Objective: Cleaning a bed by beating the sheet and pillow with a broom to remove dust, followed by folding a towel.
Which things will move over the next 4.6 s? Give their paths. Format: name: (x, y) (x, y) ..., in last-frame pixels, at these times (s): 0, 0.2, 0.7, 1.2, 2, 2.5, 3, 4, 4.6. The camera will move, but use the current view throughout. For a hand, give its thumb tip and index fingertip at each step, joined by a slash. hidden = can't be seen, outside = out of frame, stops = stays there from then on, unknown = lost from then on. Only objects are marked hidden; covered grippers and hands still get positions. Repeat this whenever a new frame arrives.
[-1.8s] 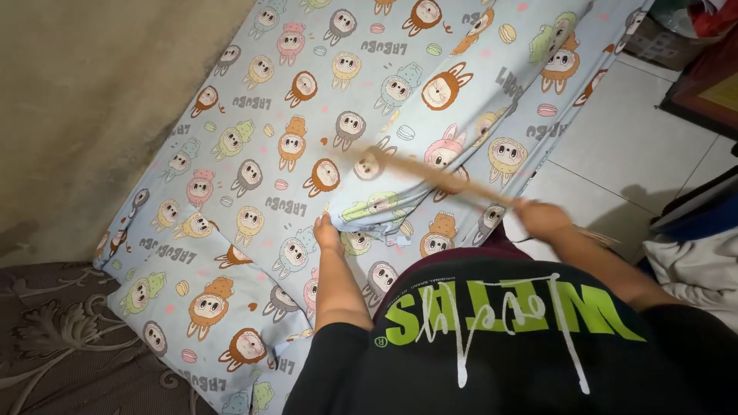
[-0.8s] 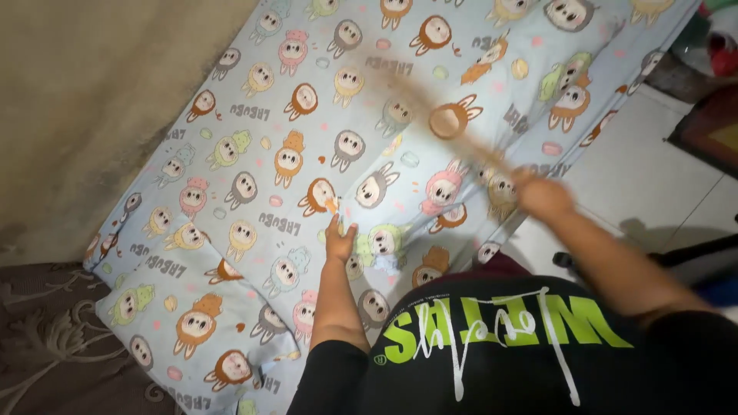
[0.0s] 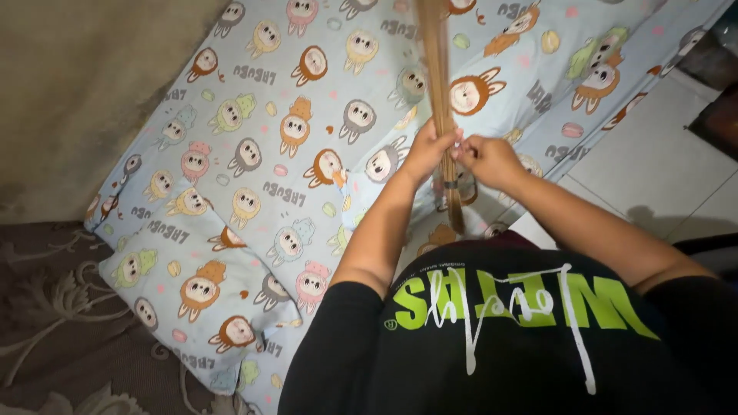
brown stick broom: (439, 92) (439, 92) (405, 108) (402, 110) (406, 111) (388, 121) (452, 183) outside outside
long light-blue cartoon-print bolster pillow: (475, 121) (475, 121) (475, 121) (475, 121) (475, 121) (475, 121) (475, 121) (485, 106) (502, 86)
left hand: (460, 131)/(454, 128) (451, 122)/(448, 122) (416, 130)/(421, 135) (408, 130)/(414, 139) (411, 128)/(431, 137) (397, 125)/(417, 130) (407, 199)/(394, 185) (369, 183)/(364, 194) (392, 184)/(380, 187)
right hand: (456, 158)/(462, 158) (470, 142)/(464, 145) (427, 151)/(430, 153) (428, 142)/(432, 146) (422, 169)/(432, 180) (415, 182)/(424, 156) (510, 211)/(517, 208) (614, 51)/(636, 58) (552, 35)/(568, 19)

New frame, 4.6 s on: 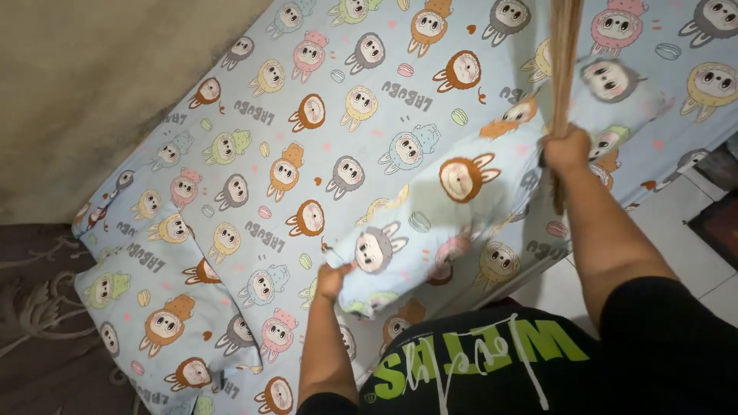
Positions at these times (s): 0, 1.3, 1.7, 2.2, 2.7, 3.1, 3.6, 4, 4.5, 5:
brown stick broom: (563, 75) (620, 267) (489, 294) (432, 332) (418, 320) (641, 311) (571, 269) (430, 316) (449, 289) (540, 247)
long light-blue cartoon-print bolster pillow: (484, 190) (431, 258) (431, 273) (437, 273) (449, 280) (465, 265) (473, 259) (470, 254) (474, 259) (477, 255)
left hand: (361, 266)/(352, 262) (296, 288)/(302, 279) (312, 300)/(318, 299) (321, 311)/(321, 304) (338, 311)/(338, 284) (365, 313)/(369, 282) (364, 310)/(365, 278) (361, 304)/(363, 286) (360, 300)/(359, 268) (358, 291)/(355, 280)
right hand: (544, 142)/(564, 126) (603, 326)/(613, 334) (529, 348)/(541, 352) (485, 361)/(500, 359) (454, 359)/(467, 365) (616, 362)/(640, 363) (608, 323)/(611, 330) (468, 350)/(475, 338) (490, 328)/(487, 310) (570, 284)/(574, 307)

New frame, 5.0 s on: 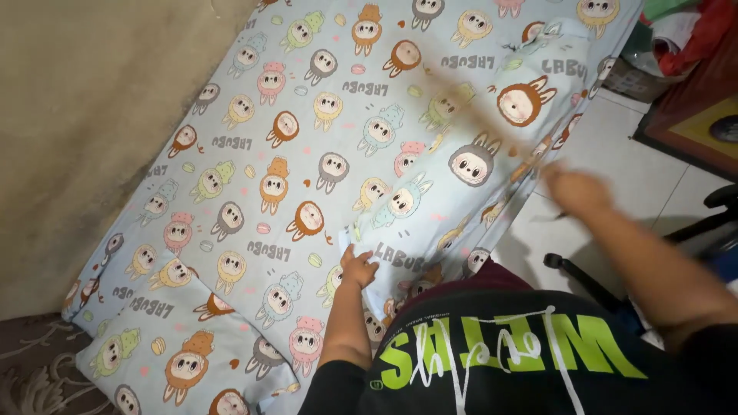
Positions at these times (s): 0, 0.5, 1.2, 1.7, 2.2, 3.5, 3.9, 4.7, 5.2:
brown stick broom: (519, 146) (594, 77) (522, 53) (550, 38) (428, 232) (450, 219) (470, 140) (444, 228) (442, 235)
long light-blue cartoon-print bolster pillow: (470, 171) (471, 176) (477, 160) (438, 147) (431, 146) (431, 151) (433, 147) (439, 145) (450, 156)
left hand: (377, 261)/(371, 256) (366, 257)/(355, 255) (373, 251)/(370, 256) (370, 256)/(351, 242) (329, 260)/(335, 266) (352, 280)/(346, 286) (337, 264)/(312, 263) (381, 260)/(366, 236) (387, 282)/(372, 248)
right hand: (553, 160)/(565, 188) (608, 128)/(625, 136) (540, 115)/(547, 110) (556, 83)/(568, 93) (480, 235)/(478, 224) (508, 217)/(502, 204) (514, 183)/(522, 189) (477, 229)/(488, 237) (473, 250)/(480, 248)

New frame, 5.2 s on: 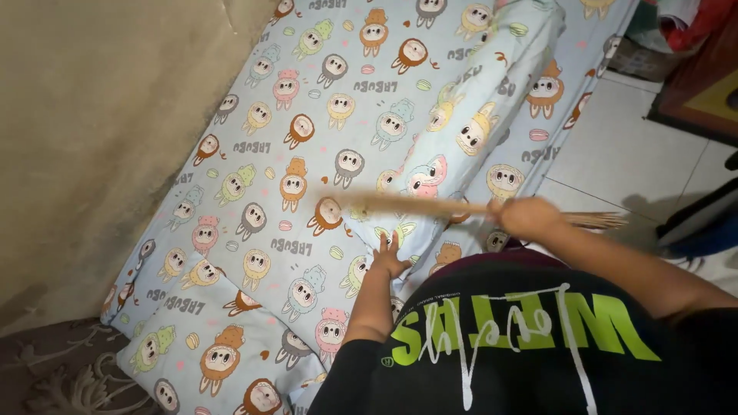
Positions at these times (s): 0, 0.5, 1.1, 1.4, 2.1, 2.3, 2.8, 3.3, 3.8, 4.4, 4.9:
brown stick broom: (461, 209) (504, 151) (644, 20) (560, 23) outside outside (454, 123) (561, 89) (579, 117) (541, 134) (477, 211)
long light-blue cartoon-print bolster pillow: (464, 136) (461, 137) (467, 142) (460, 141) (470, 123) (456, 103) (449, 127) (442, 141) (441, 144) (433, 150) (438, 151)
left hand: (410, 262)/(393, 231) (412, 261)/(397, 238) (402, 243)/(392, 245) (412, 242)/(381, 226) (395, 229)/(390, 236) (366, 213)/(362, 219) (399, 246)/(390, 249) (401, 243)/(394, 248) (369, 239)/(345, 239) (336, 272)/(338, 281) (364, 272)/(343, 253)
right hand: (494, 219)/(500, 219) (546, 173)/(553, 182) (626, 64)/(650, 70) (554, 55)/(574, 68) (518, 47)/(526, 45) (522, 27)/(522, 20) (508, 145)/(517, 151) (589, 132)/(603, 140) (604, 156)/(621, 163) (591, 174)/(596, 162) (530, 225)/(532, 222)

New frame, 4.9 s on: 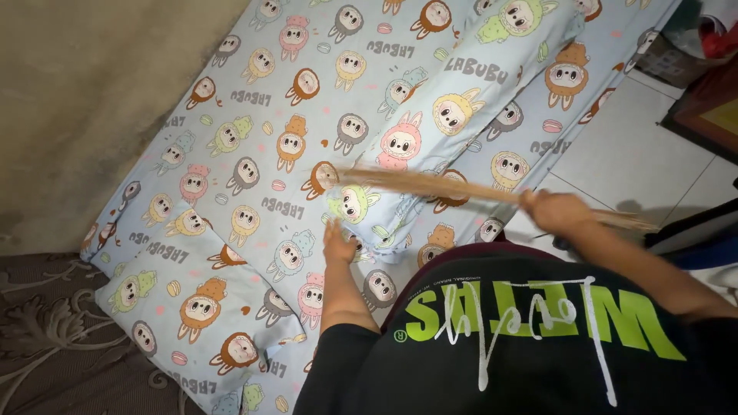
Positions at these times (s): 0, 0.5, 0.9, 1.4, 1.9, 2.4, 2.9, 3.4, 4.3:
brown stick broom: (479, 193) (479, 197) (579, 104) (551, 120) (474, 193) (488, 158) (606, 72) (577, 96) (528, 18)
long light-blue cartoon-print bolster pillow: (447, 124) (452, 122) (453, 124) (463, 129) (470, 127) (466, 134) (465, 130) (476, 129) (488, 109)
left hand: (354, 239)/(336, 217) (374, 229)/(360, 209) (373, 231)/(360, 214) (377, 230)/(376, 224) (382, 222)/(370, 210) (401, 222)/(386, 228) (400, 229)/(380, 212) (402, 236)/(378, 217) (408, 241)/(387, 220)
right hand: (531, 214)/(533, 211) (523, 219)/(530, 217) (592, 155)/(610, 156) (600, 148)/(611, 169) (520, 206)/(517, 195) (533, 175)/(543, 185) (619, 125)/(635, 132) (617, 136)/(631, 143) (520, 66)/(538, 80)

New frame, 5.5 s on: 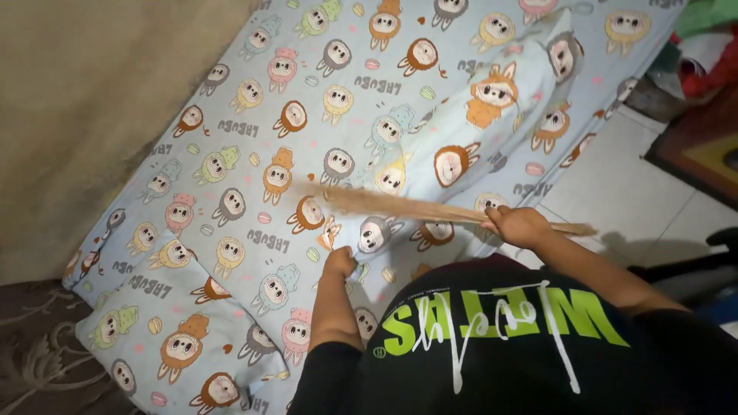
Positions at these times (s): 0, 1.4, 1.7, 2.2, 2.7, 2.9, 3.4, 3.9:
brown stick broom: (444, 213) (451, 248) (616, 196) (492, 235) (443, 251) (579, 174) (490, 227) (434, 256)
long light-blue cartoon-print bolster pillow: (455, 150) (448, 177) (449, 181) (453, 184) (451, 187) (449, 190) stops
left hand: (352, 260)/(352, 260) (320, 269)/(319, 268) (312, 277)/(317, 268) (375, 262)/(370, 235) (370, 264)/(365, 237) (371, 268)/(363, 235) (370, 266)/(357, 238) (368, 267)/(364, 252)
right hand: (486, 222)/(488, 210) (493, 274)/(499, 265) (607, 235)/(626, 238) (518, 239)/(536, 265) (472, 273)/(480, 270) (604, 223)/(615, 221) (516, 242)/(530, 259) (458, 273)/(468, 272)

